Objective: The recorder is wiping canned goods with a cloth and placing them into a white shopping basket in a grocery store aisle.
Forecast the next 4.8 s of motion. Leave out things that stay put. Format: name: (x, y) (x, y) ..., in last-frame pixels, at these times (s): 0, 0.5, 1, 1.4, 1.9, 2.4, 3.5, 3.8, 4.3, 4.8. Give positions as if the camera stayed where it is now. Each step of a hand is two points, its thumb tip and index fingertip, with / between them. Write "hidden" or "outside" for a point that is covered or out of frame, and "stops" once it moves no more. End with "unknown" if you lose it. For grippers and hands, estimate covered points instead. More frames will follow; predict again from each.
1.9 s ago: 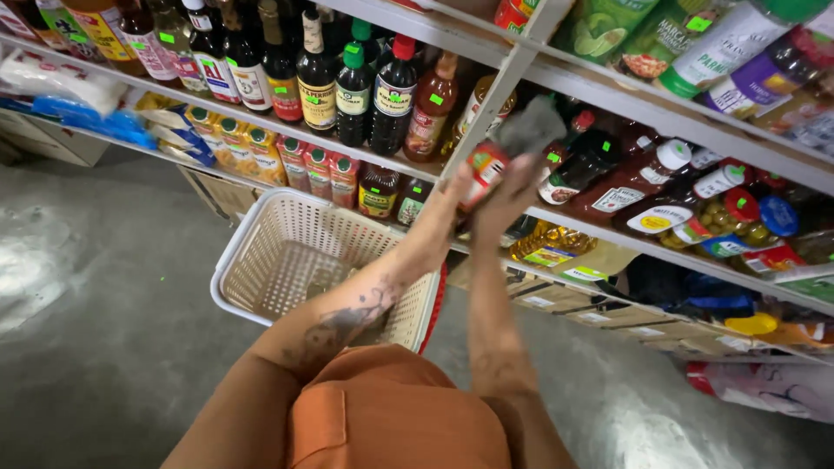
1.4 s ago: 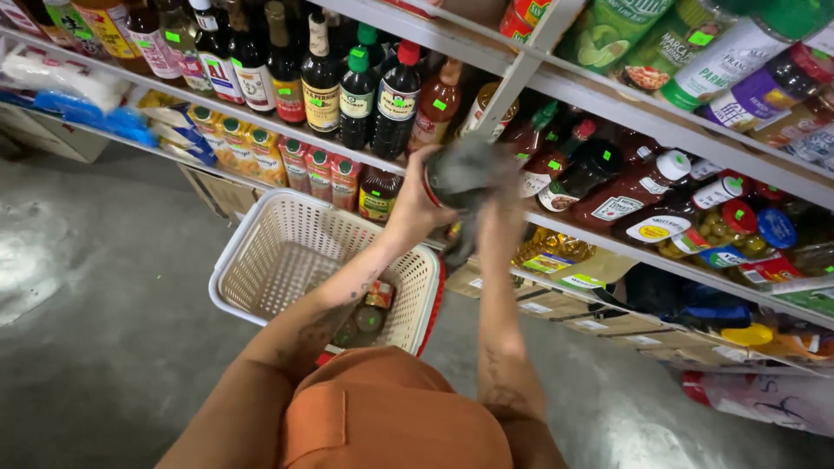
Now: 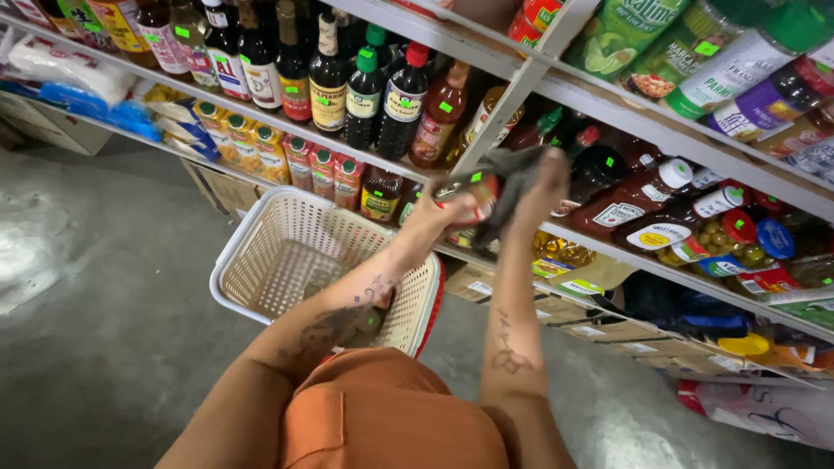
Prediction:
red-labeled pull-tab can: (468, 197) (453, 181) (477, 182) (462, 190) (454, 168) (443, 172) (487, 201) (460, 189) (444, 162) (450, 166)
gray cleaning cloth: (511, 185) (492, 170) (501, 162) (508, 179) (445, 192) (450, 202) (516, 219) (490, 228) (482, 168) (462, 141)
left hand: (467, 203)/(458, 181) (468, 208)/(436, 158) (453, 184)/(466, 175) (475, 223)/(448, 160) (448, 190)/(441, 141) (454, 202)/(435, 141) (467, 202)/(475, 193) (460, 195)/(440, 162) (461, 170)/(446, 143) (442, 145)/(444, 130)
right hand: (550, 159)/(540, 158) (498, 178)/(497, 165) (504, 168)/(497, 153) (526, 173)/(530, 164) (442, 218)/(447, 195) (448, 225)/(454, 204) (551, 168)/(531, 171) (528, 189)/(496, 171) (485, 167)/(490, 139) (482, 156)/(491, 136)

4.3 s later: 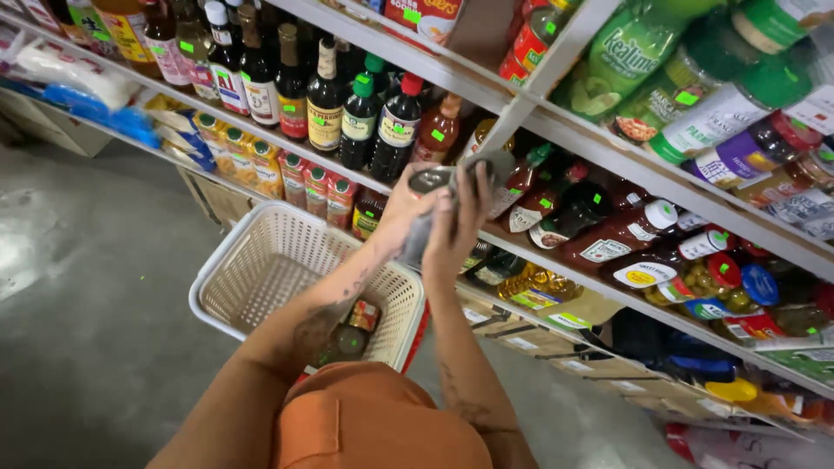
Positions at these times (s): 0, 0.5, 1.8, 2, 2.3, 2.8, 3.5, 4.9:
red-labeled pull-tab can: (433, 186) (437, 191) (447, 197) (429, 170) (427, 183) (436, 184) (497, 21) (561, 4)
gray cleaning cloth: (463, 195) (455, 180) (468, 228) (464, 217) (461, 180) (442, 213) (336, 290) (336, 290)
left hand: (447, 195)/(436, 169) (431, 171)/(435, 156) (446, 229)/(434, 141) (438, 211)/(411, 114) (444, 220)/(426, 126) (436, 212)/(430, 145) (506, 43)/outside outside
right hand: (468, 195)/(476, 167) (466, 184)/(477, 165) (500, 193)/(474, 169) (484, 189)/(481, 178) (441, 182)/(450, 179) (422, 207)/(433, 204) (559, 84)/(589, 57) (575, 62)/(589, 22)

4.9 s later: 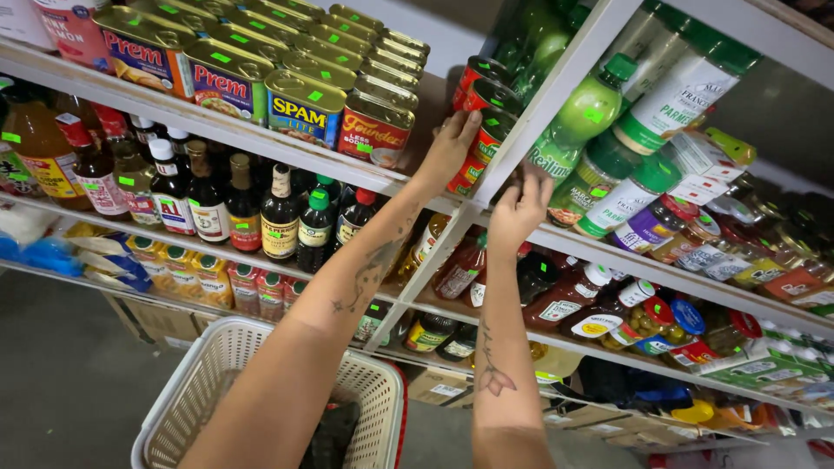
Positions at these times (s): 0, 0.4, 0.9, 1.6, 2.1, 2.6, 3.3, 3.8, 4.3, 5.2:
left hand: (475, 117)/(475, 114) (486, 123)/(471, 117) (481, 125)/(476, 121) (450, 115)/(451, 139) (449, 116)/(455, 134) (457, 118)/(465, 96) (465, 116)/(463, 97) (453, 101)/(456, 92) (451, 107)/(457, 119) (409, 279)/(411, 252)
right hand: (518, 186)/(525, 158) (516, 191)/(515, 174) (510, 191)/(525, 153) (508, 197)/(504, 184) (506, 200)/(505, 182) (505, 200)/(506, 182) (502, 197)/(502, 177) (499, 195)/(508, 166) (502, 189)/(501, 169) (456, 276)/(476, 262)

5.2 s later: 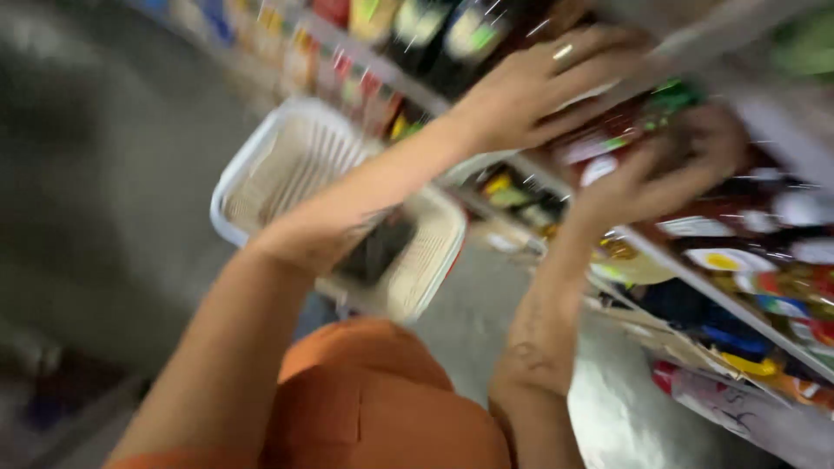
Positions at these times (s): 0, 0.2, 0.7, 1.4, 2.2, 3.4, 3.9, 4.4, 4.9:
gray cleaning cloth: (375, 248) (375, 248) (383, 226) (381, 237) (505, 185) (598, 235) (558, 209) (568, 221) (510, 235)
red-labeled pull-tab can: hidden hidden hidden (368, 239) (471, 172) (546, 149) (523, 143) (544, 187) (546, 169)
left hand: (592, 108)/(624, 63) (403, 181)/(406, 165) (360, 235)/(358, 236) (372, 236)/(367, 227) (471, 213)/(483, 148) (541, 172)/(555, 131) (518, 164)/(561, 145) (536, 176)/(549, 150) (540, 187)/(549, 121)
right hand: (650, 131)/(698, 122) (421, 203)/(423, 184) (393, 243)/(395, 223) (394, 234)/(403, 229) (531, 144)/(516, 142) (563, 195)/(628, 134) (592, 176)/(587, 134) (613, 174)/(614, 133) (555, 173)/(542, 147)

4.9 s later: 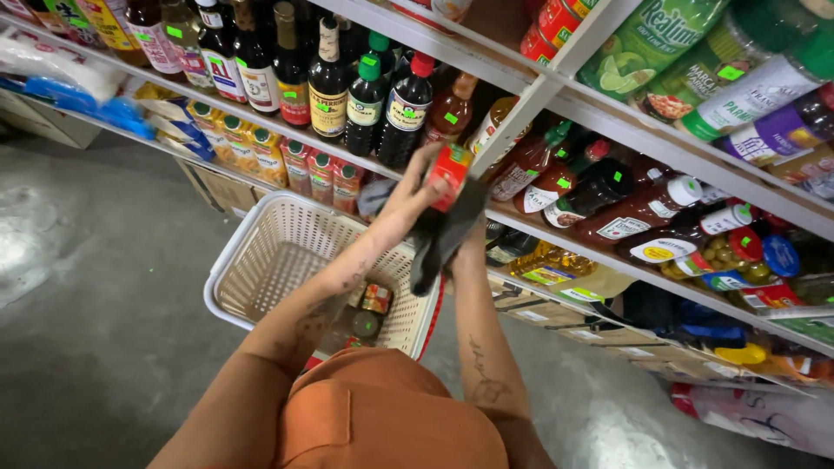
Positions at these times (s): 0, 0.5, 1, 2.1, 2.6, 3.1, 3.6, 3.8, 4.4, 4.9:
gray cleaning cloth: (440, 232) (444, 192) (439, 198) (472, 206) (483, 217) (477, 212) (493, 210) (458, 213) (469, 228) (490, 199)
red-labeled pull-tab can: (447, 177) (433, 198) (432, 192) (449, 200) (441, 178) (463, 194) (457, 202) stops
left hand: (444, 188)/(441, 148) (438, 203)/(436, 171) (454, 209)/(446, 166) (454, 231)/(457, 159) (449, 192)/(440, 160) (453, 193)/(482, 189) (471, 236)/(459, 173) (466, 236)/(462, 174) (465, 225)/(456, 166) (458, 203)/(483, 197)
right hand: (466, 187)/(453, 174) (421, 181)/(438, 169) (453, 190)/(452, 174) (470, 188)/(489, 177) (496, 204)/(508, 189) (505, 184)/(504, 168) (496, 209)/(516, 194) (464, 212)/(479, 197) (476, 223)/(492, 213) (460, 213)/(470, 188)

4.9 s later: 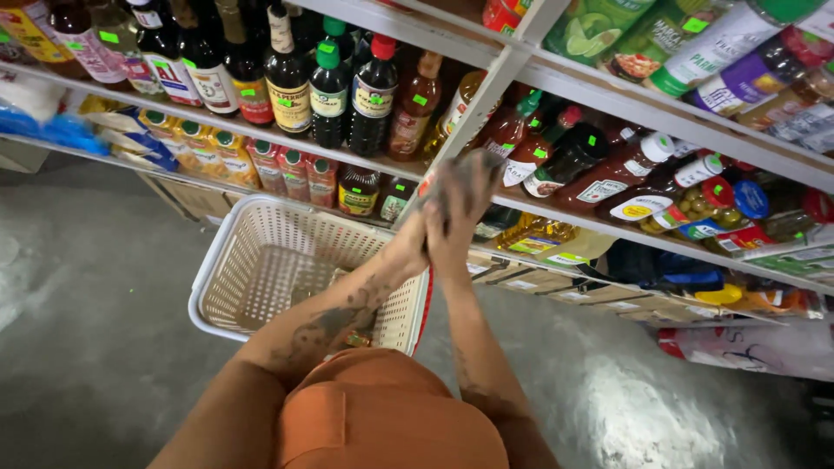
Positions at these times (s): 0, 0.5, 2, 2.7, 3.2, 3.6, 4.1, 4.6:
gray cleaning cloth: (467, 182) (513, 186) (474, 173) (543, 153) (480, 164) (510, 151) (508, 163) (456, 168)
red-labeled pull-tab can: (431, 189) (443, 182) hidden (483, 188) (462, 181) (472, 169) (477, 181) (460, 172)
left hand: (435, 189)/(460, 180) (416, 177)/(464, 191) (451, 194)/(469, 183) (491, 222)/(473, 155) (473, 204)/(457, 133) (462, 170)/(466, 154) (479, 197)/(462, 159) (453, 193)/(448, 129)
right hand: (437, 200)/(444, 173) (582, 191)/(555, 169) (457, 197)/(480, 160) (555, 163)/(534, 145) (490, 153)/(492, 128) (498, 177)/(493, 160) (519, 178)/(499, 161) (448, 186)/(455, 166)

